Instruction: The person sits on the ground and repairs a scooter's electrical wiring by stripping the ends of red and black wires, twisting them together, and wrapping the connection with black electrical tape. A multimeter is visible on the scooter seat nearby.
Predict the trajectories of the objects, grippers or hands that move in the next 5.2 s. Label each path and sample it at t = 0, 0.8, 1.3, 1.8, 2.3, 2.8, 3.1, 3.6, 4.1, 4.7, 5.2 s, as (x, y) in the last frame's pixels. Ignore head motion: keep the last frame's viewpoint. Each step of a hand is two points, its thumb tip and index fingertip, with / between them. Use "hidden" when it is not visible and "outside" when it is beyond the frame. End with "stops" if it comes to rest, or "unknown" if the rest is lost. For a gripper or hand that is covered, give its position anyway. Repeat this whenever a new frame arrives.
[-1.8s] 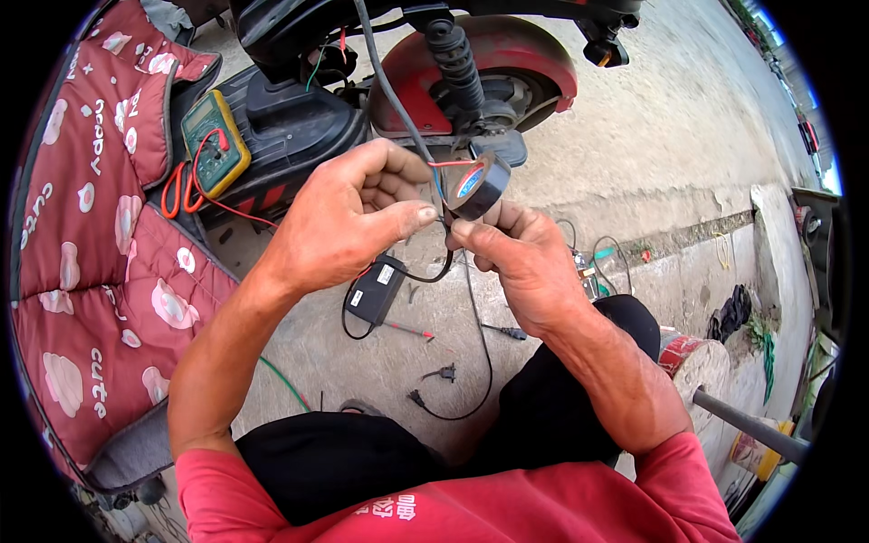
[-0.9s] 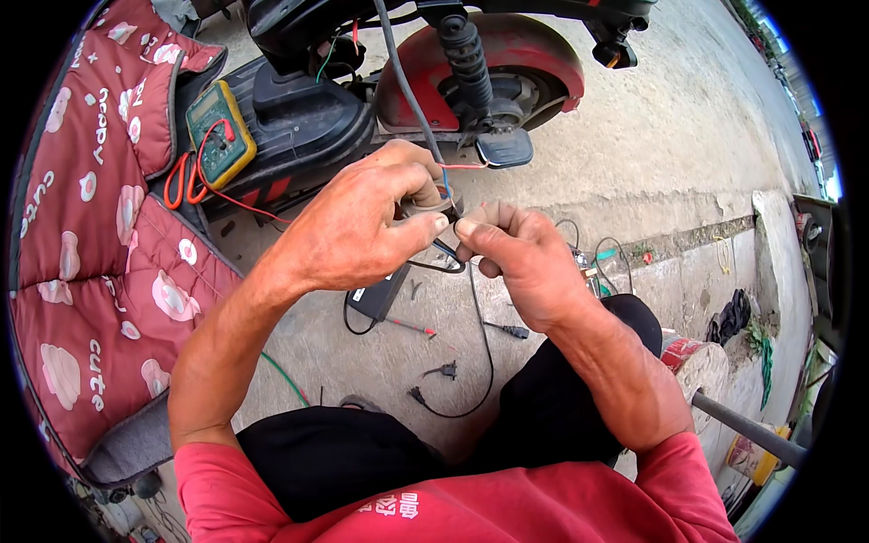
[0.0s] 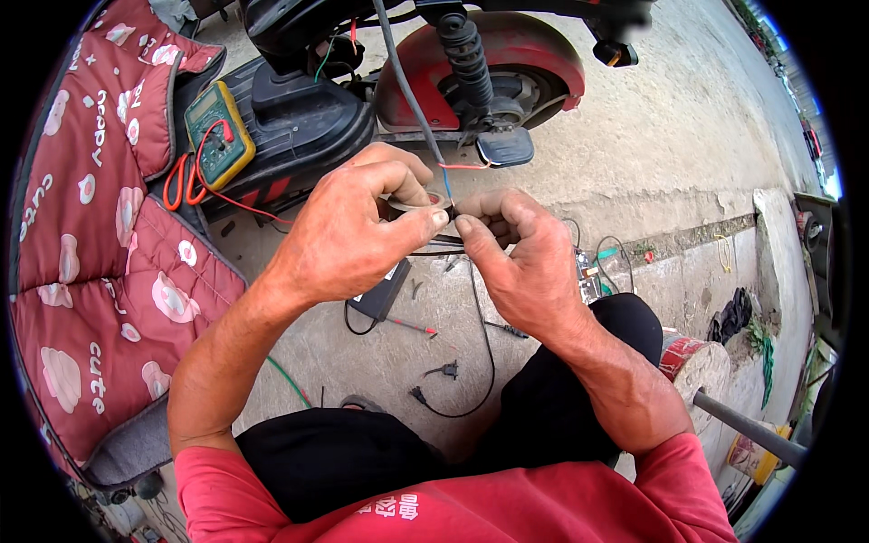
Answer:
black electrical tape roll: (421, 206) (432, 211) (454, 201) (458, 201) (474, 175) (469, 171) (476, 175) (435, 199) (431, 211) (472, 202) (477, 180)
grey cable with red and blue wires: (411, 99) (418, 101) (411, 100) (412, 100) (402, 93) (391, 94) (404, 101) (409, 100) (408, 108) (401, 92) (400, 99)
black charger output cable: (449, 247) (453, 245) (453, 250) (452, 239) (455, 266) (461, 269) (480, 272) (478, 291) (449, 260) (450, 263) (462, 268)
left hand: (433, 220)/(414, 214) (424, 245)/(417, 217) (454, 234)/(433, 212) (431, 240)/(440, 205) (455, 209)/(453, 178) (453, 188)/(440, 165) (416, 207)/(424, 169) (425, 222)/(420, 208) (420, 227)/(405, 219) (450, 235)/(457, 185) (413, 194)/(419, 171)
right hand: (466, 226)/(470, 217) (471, 220)/(476, 213) (460, 223)/(464, 216) (461, 217)/(469, 212) (454, 212)/(461, 223) (456, 215)/(451, 228) (473, 207)/(466, 228) (479, 210)/(470, 227) (456, 226)/(468, 226) (451, 219)/(459, 226) (459, 213)/(462, 229)

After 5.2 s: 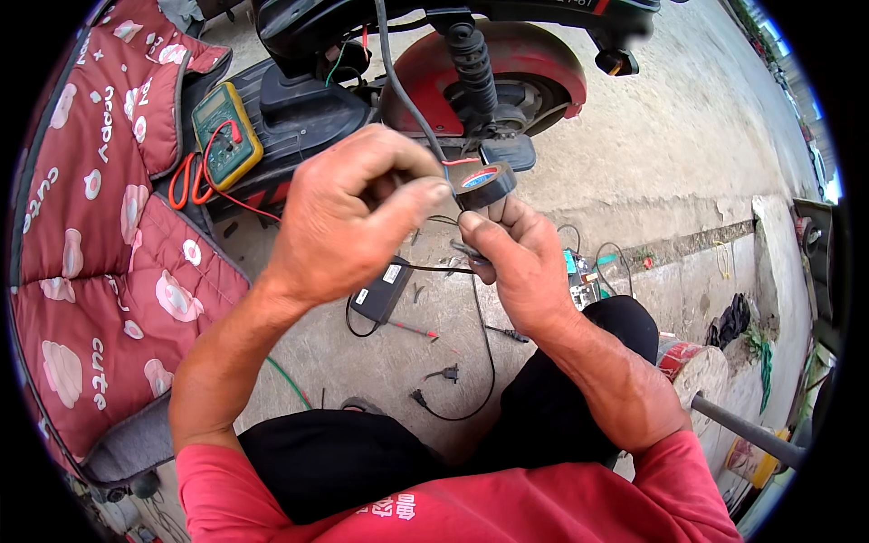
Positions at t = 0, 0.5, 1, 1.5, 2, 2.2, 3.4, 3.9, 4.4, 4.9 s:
black electrical tape roll: (483, 185) (464, 200) (432, 209) (436, 200) (437, 207) (445, 207) (474, 192) (437, 202) (436, 194) (488, 182)
grey cable with red and blue wires: (410, 105) (417, 110) (413, 112) (421, 109) (428, 107) (432, 105) (422, 107) (420, 110) (431, 104) (416, 89)
black charger output cable: (467, 270) (480, 290) (460, 258) (465, 263) (466, 256) (468, 257) (475, 276) (465, 253) (467, 253) (465, 262)
left hand: (422, 198)/(428, 175) (444, 229)/(449, 204) (419, 228)/(407, 215) (428, 224)/(409, 209) (427, 244)/(426, 218) (439, 236)/(432, 215) (454, 220)/(449, 201) (426, 222)/(413, 212) (433, 221)/(414, 201) (468, 214)/(471, 177)
right hand: (465, 217)/(468, 233) (493, 219)/(483, 230) (470, 230)/(479, 232) (472, 215)/(474, 215) (479, 214)/(487, 218) (481, 214)/(492, 214) (485, 209)/(484, 224) (473, 220)/(485, 221) (473, 215)/(474, 204) (468, 211)/(468, 214)

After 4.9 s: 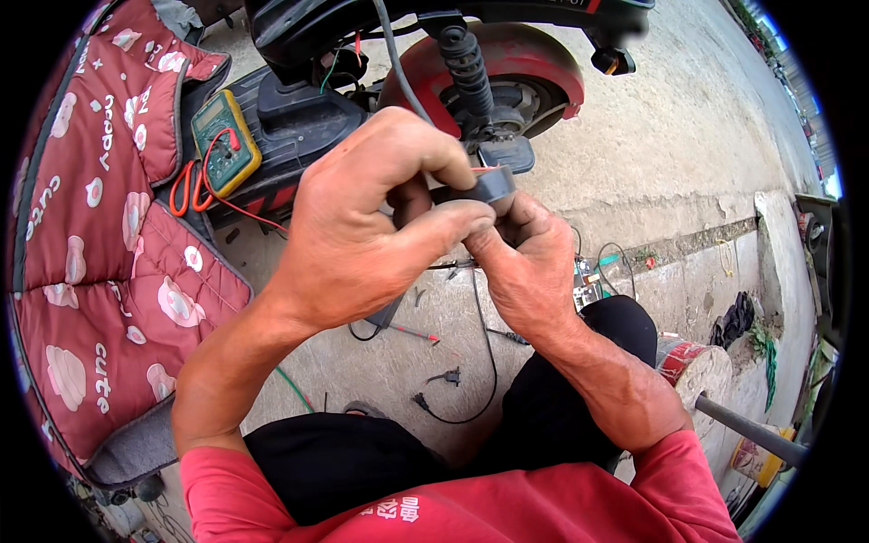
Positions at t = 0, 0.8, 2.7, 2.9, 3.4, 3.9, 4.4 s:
black electrical tape roll: (479, 186) (497, 167) (441, 202) (468, 210) (494, 196) (490, 175) (490, 190)
grey cable with red and blue wires: (409, 94) (417, 108) (427, 109) (426, 107) (401, 94) (410, 104) (415, 105)
black charger output cable: (460, 266) (460, 302) (468, 272) (469, 270) (434, 282) stops
left hand: (460, 219)/(461, 181) (454, 204)/(473, 170) (436, 245)/(436, 190) (448, 248)/(456, 196) (478, 194)/(481, 170) (429, 184)/(435, 171) (456, 191)/(466, 176)
right hand: (462, 215)/(463, 218) (501, 188)/(493, 223) (460, 209)/(464, 194) (462, 208)/(464, 196) (456, 200)/(448, 212) (474, 198)/(451, 212) (467, 207)/(445, 212)

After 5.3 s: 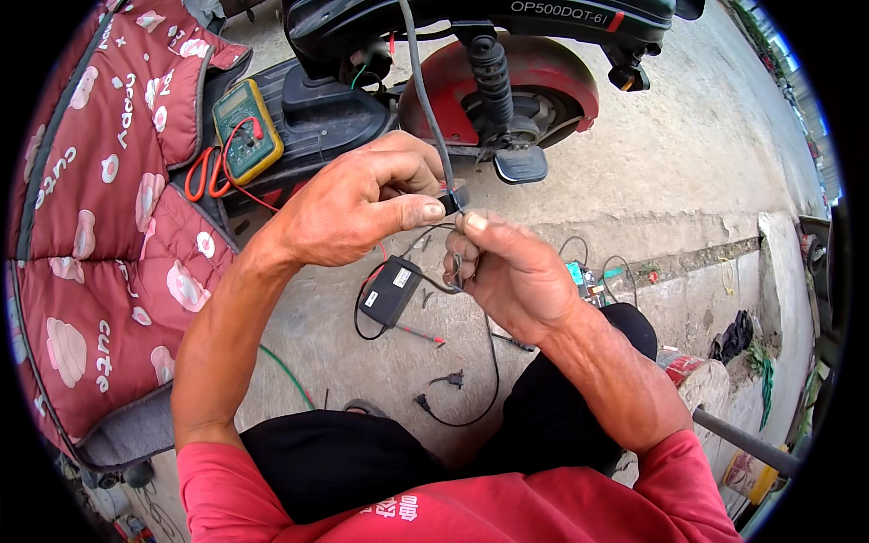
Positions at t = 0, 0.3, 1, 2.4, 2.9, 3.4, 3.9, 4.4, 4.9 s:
black electrical tape roll: (445, 202) (432, 201) (416, 205) (400, 229) (444, 239) (483, 214) (459, 201) (431, 218) (416, 225)
grey cable with red and blue wires: (429, 115) (425, 119) (424, 119) (417, 119) (417, 109) (417, 106) (413, 101) (425, 123) (413, 125)
black charger output cable: (455, 286) (459, 265) (455, 268) (438, 270) (448, 286) (446, 298) (455, 295) (468, 291) (442, 269)
left hand: (437, 215)/(420, 206) (435, 217)/(416, 206) (413, 235)/(394, 219) (398, 273)/(389, 229) (452, 251)/(446, 200) (470, 204)/(462, 197) (450, 207)/(455, 169) (426, 239)/(422, 185) (419, 248)/(414, 207)
right hand: (477, 213)/(461, 228) (462, 216)/(460, 219) (450, 211)/(457, 214) (435, 231)/(439, 219) (438, 244)/(436, 224) (459, 220)/(443, 233) (461, 223)/(447, 241) (457, 228)/(451, 235) (435, 238)/(440, 237)

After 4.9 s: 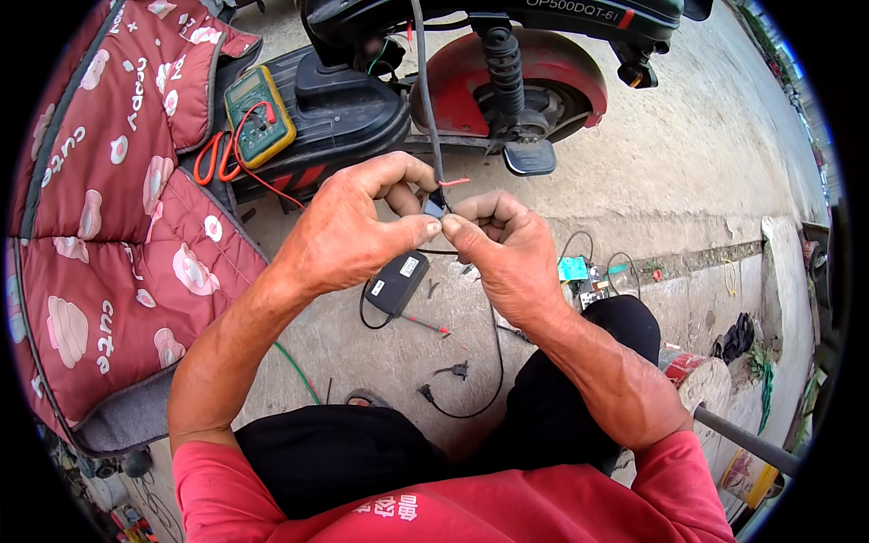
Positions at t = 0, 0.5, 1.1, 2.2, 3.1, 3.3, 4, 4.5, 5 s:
black electrical tape roll: (429, 208) (424, 229) (438, 234) (512, 201) (466, 205) (478, 197) (443, 235) (492, 218) (485, 195)
black charger output cable: (454, 252) (440, 253) (482, 237) (487, 274) (492, 298) (490, 291) (473, 278) (489, 271) (490, 289)
left hand: (433, 231)/(427, 191) (441, 204)/(423, 200) (449, 185)/(439, 199) (462, 174)/(459, 188) (461, 202)/(455, 191) (460, 197)/(450, 186) (460, 188)/(452, 180) (462, 172)/(463, 175) (461, 192)/(461, 180)
right hand: (449, 221)/(453, 222) (445, 235)/(460, 226) (461, 232)/(463, 203) (504, 200)/(497, 197) (467, 215)/(461, 229) (478, 212)/(475, 214) (469, 233)/(485, 202) (487, 202)/(494, 187) (479, 202)/(470, 212)

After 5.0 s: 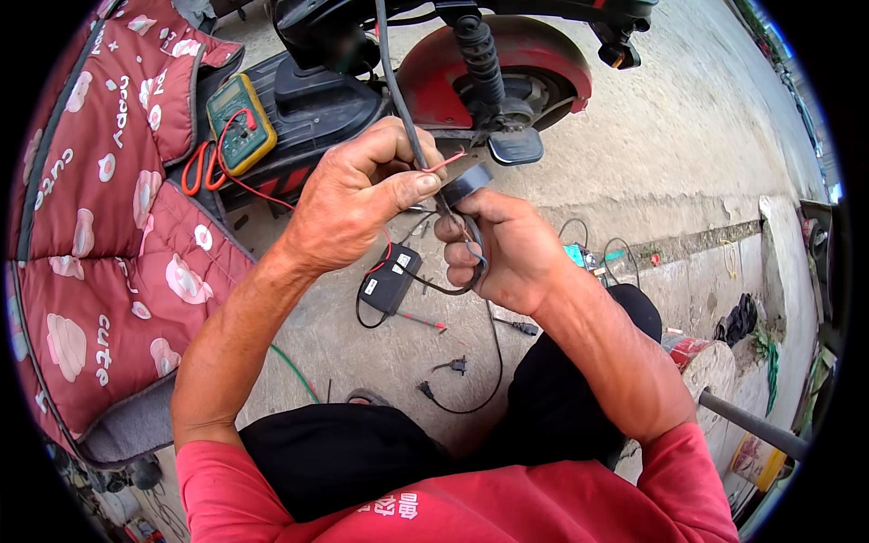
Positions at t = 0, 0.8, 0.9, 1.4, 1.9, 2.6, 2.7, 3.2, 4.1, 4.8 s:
black electrical tape roll: (463, 186) (456, 199) (440, 210) (428, 236) (433, 243) (476, 190) (471, 193) (444, 220) (436, 252) (473, 190)
grey cable with red and blue wires: (399, 102) (406, 109) (404, 110) (403, 110) (396, 112) (392, 110) (397, 110) (405, 112) (399, 120) (388, 115)
black charger output cable: (474, 282) (474, 291) (472, 301) (476, 292) (473, 237) (474, 276) (477, 281) (475, 295) (483, 239) (468, 282)
left hand: (434, 185)/(436, 173) (433, 205)/(432, 193) (435, 205)/(432, 189) (433, 198)/(429, 189) (429, 189)/(425, 187) (430, 195)/(432, 182) (432, 199)/(432, 187) (436, 226)/(439, 213) (435, 201)/(434, 196) (434, 200)/(438, 184)
right hand: (458, 194)/(449, 204) (460, 203)/(453, 217) (453, 212)/(445, 227) (464, 206)/(456, 219) (438, 235)/(448, 201) (477, 192)/(461, 199) (468, 200)/(451, 208) (448, 219)/(435, 234) (447, 249)/(455, 215) (472, 202)/(442, 211)

